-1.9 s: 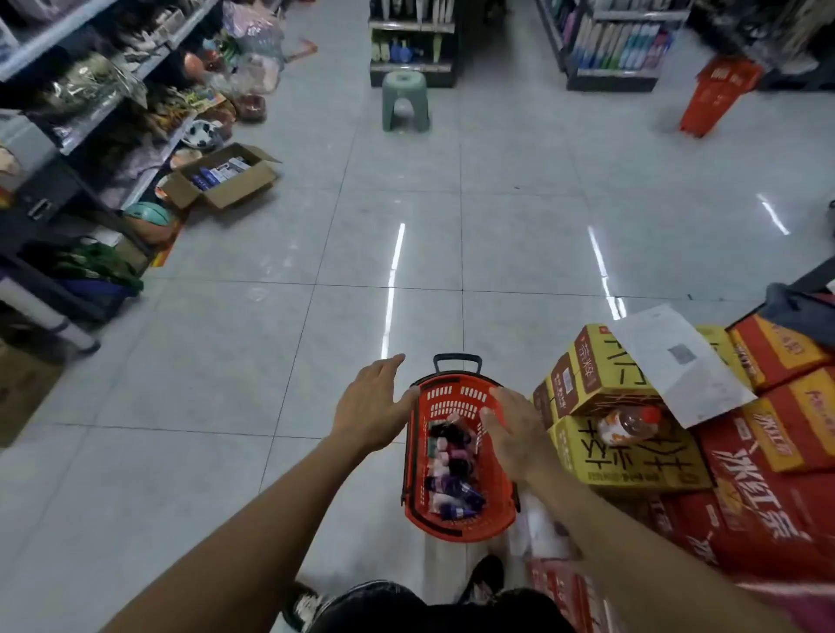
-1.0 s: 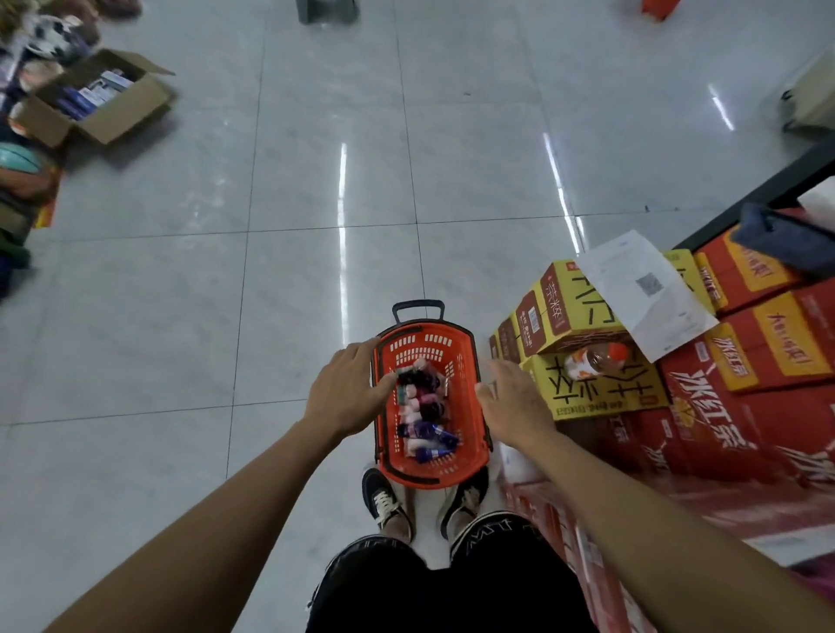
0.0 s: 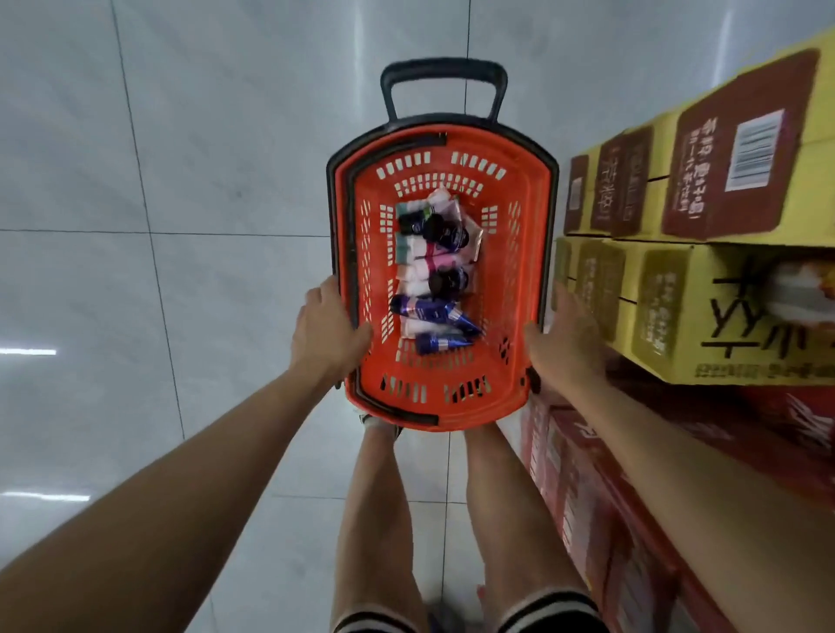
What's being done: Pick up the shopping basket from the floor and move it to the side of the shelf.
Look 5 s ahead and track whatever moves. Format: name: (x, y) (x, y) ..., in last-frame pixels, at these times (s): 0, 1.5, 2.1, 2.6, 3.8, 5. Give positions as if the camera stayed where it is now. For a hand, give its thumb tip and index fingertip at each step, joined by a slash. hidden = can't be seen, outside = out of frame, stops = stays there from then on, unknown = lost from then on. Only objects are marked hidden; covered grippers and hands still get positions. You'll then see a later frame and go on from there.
red shopping basket: (441, 274) (334, 501) hidden hidden hidden hidden

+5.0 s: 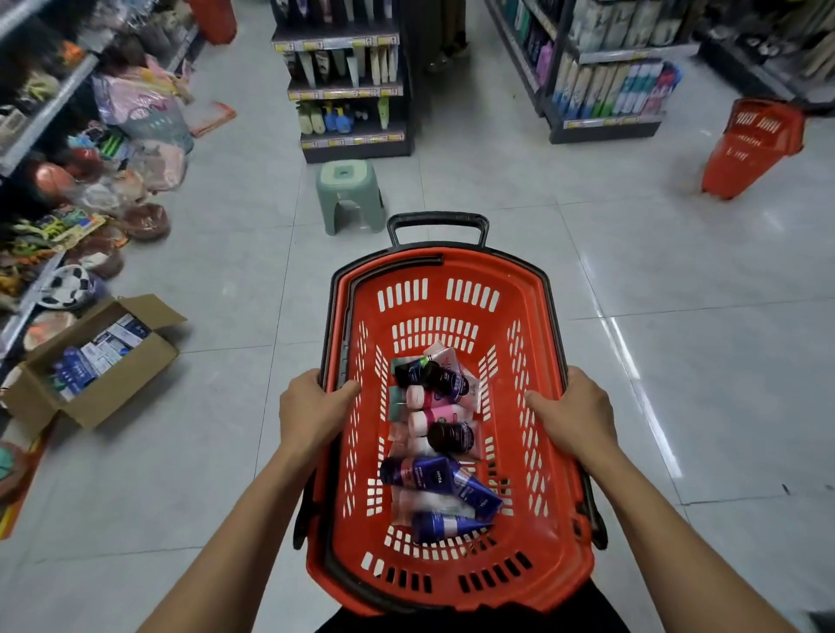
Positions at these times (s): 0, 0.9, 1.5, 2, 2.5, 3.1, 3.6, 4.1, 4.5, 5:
red shopping basket: (446, 428) (489, 228) (436, 146) (439, 111) (476, 61) (466, 42) (444, 15) outside outside outside
left hand: (363, 369)/(341, 375) (427, 190)/(409, 203) (382, 114)/(370, 129) (393, 81)/(383, 94) (432, 37)/(424, 47) (428, 20)/(419, 31) outside/(401, 8) outside outside outside
right hand: (523, 384)/(551, 377) (543, 199)/(558, 207) (485, 122)/(503, 129) (483, 91)/(495, 98) (513, 45)/(522, 53) (500, 26)/(510, 35) (476, 0)/(486, 8) outside outside outside

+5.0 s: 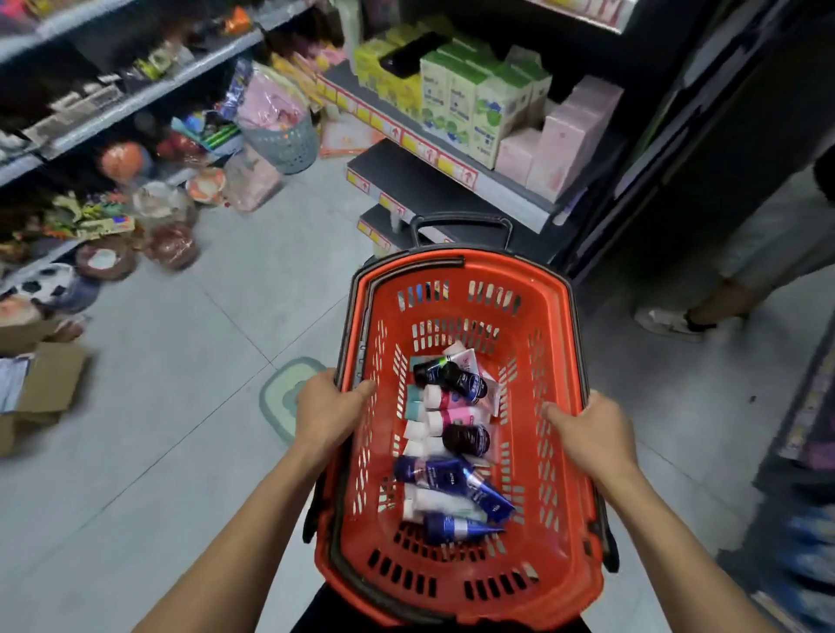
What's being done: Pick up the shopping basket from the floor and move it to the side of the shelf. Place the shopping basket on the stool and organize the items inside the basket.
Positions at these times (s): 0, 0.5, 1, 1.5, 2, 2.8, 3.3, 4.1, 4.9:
red shopping basket: (461, 436) (387, 359) (369, 311) (375, 289) (377, 300) (388, 333) (388, 325) (384, 317) (389, 324)
left hand: (372, 378)/(362, 378) (286, 317)/(277, 324) (271, 275)/(264, 288) (270, 259)/(282, 277) (291, 291)/(302, 303) (351, 348)/(353, 349) (356, 337)/(350, 343) (362, 330)/(354, 327) (303, 278)/(297, 278)
right hand: (545, 403)/(563, 415) (440, 300)/(460, 304) (407, 243)/(424, 241) (399, 217)/(410, 214) (394, 244)/(406, 243) (406, 303)/(416, 298) (409, 299)/(418, 294) (404, 301)/(417, 290) (357, 269)/(363, 270)

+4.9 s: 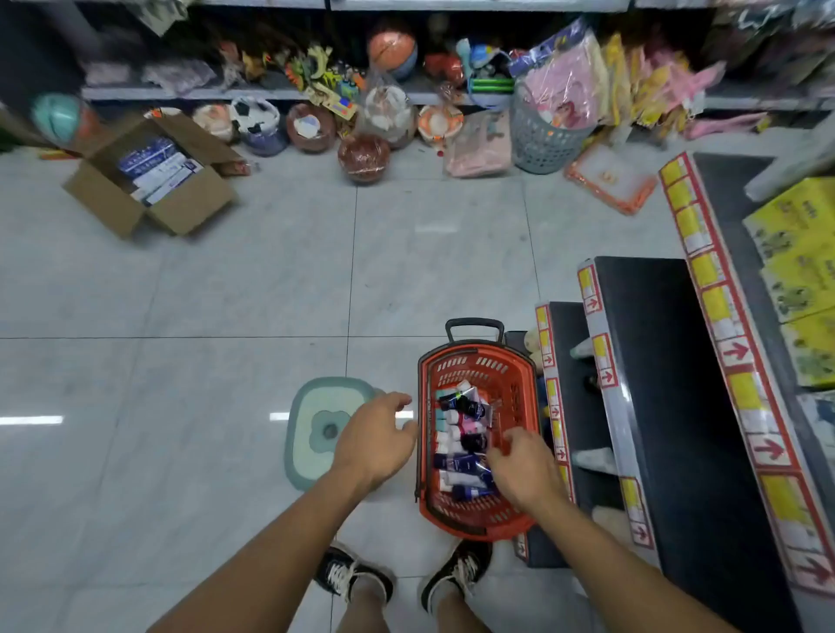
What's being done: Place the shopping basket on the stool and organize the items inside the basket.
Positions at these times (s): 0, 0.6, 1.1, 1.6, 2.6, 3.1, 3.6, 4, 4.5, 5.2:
left hand: (414, 417)/(410, 395) (286, 500)/(301, 437) (177, 547)/(225, 468) (366, 485)/(381, 453) (570, 458)/(565, 437) (569, 385)/(575, 384) (509, 367)/(507, 373) (477, 407)/(480, 406) (463, 407)/(468, 406) (456, 401)/(462, 397)
right hand: (490, 447)/(497, 449) (435, 508)/(454, 497) (329, 588)/(369, 569) (445, 548)/(453, 544) (596, 538)/(588, 542) (595, 484)/(567, 496) (507, 460)/(499, 467) (481, 457)/(481, 463) (464, 456)/(464, 463) (457, 457)/(462, 465)

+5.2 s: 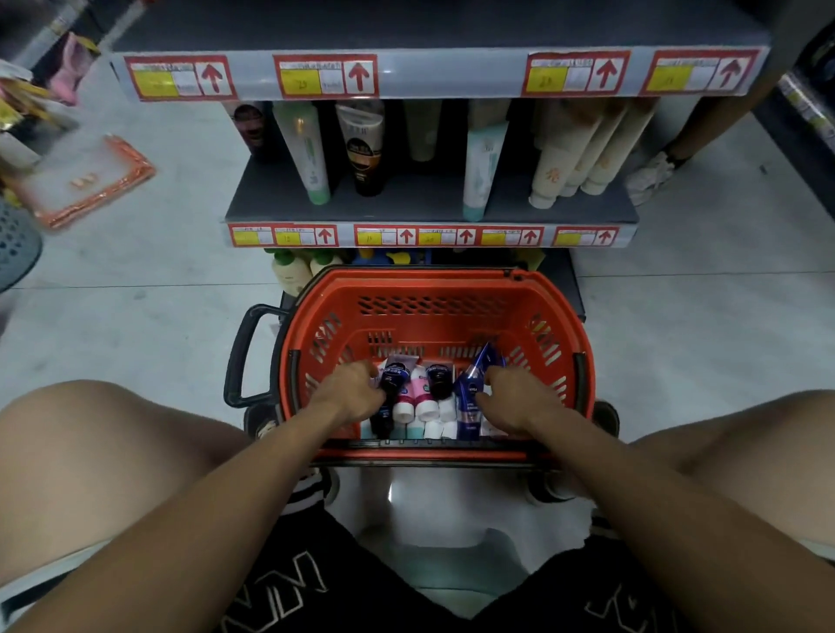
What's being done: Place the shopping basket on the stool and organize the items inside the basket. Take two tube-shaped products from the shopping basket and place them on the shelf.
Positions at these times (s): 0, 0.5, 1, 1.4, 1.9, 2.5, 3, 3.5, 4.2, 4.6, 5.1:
white and black Softto tube: (380, 402) (380, 402) (380, 402) (380, 402) (374, 392) (370, 401) (369, 352) (350, 293) (253, 114) outside outside
blue Nivea Men tube: (467, 405) (467, 405) (467, 405) (467, 405) (468, 403) (457, 395) (463, 345) (451, 296) (400, 113) outside outside
left hand: (385, 388)/(377, 380) (383, 377)/(378, 377) (372, 403)/(363, 397) (397, 421)/(361, 396) (399, 415)/(363, 394) (382, 426)/(367, 417) (398, 381)/(347, 365) (372, 337)/(339, 313) (302, 176)/(233, 123) outside outside
right hand: (479, 391)/(488, 385) (474, 378)/(485, 380) (472, 393)/(486, 394) (465, 408)/(481, 412) (455, 407)/(482, 393) (441, 411)/(456, 395) (442, 364)/(472, 355) (419, 339)/(453, 305) (360, 183)/(404, 131) outside outside

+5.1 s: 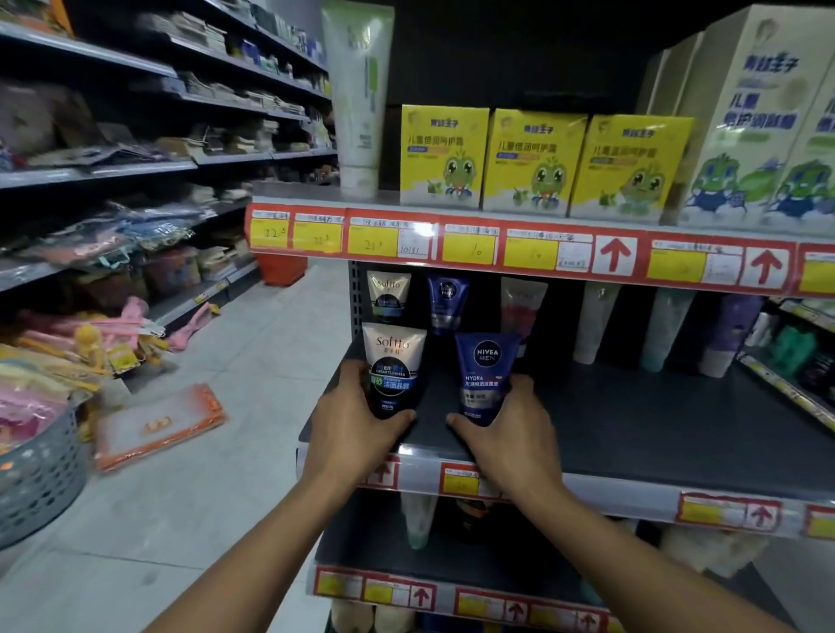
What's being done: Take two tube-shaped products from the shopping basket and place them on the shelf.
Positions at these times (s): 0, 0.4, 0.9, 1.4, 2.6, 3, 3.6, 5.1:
white and black Softto tube: (391, 368) (388, 344) (383, 314) stops
blue Nivea Men tube: (484, 376) (469, 355) (450, 320) stops
left hand: (414, 410)/(370, 369) (409, 388)/(372, 355) (402, 351)/(372, 336) (397, 346)/(377, 344) (395, 340)/(372, 337) (397, 341)/(372, 339) (395, 374)/(369, 349) outside
right hand: (446, 418)/(495, 391) (443, 401)/(465, 389) (422, 362)/(446, 351) (430, 355)/(453, 351) (429, 355)/(452, 349) (428, 356)/(453, 346) (473, 385)/(480, 365) outside

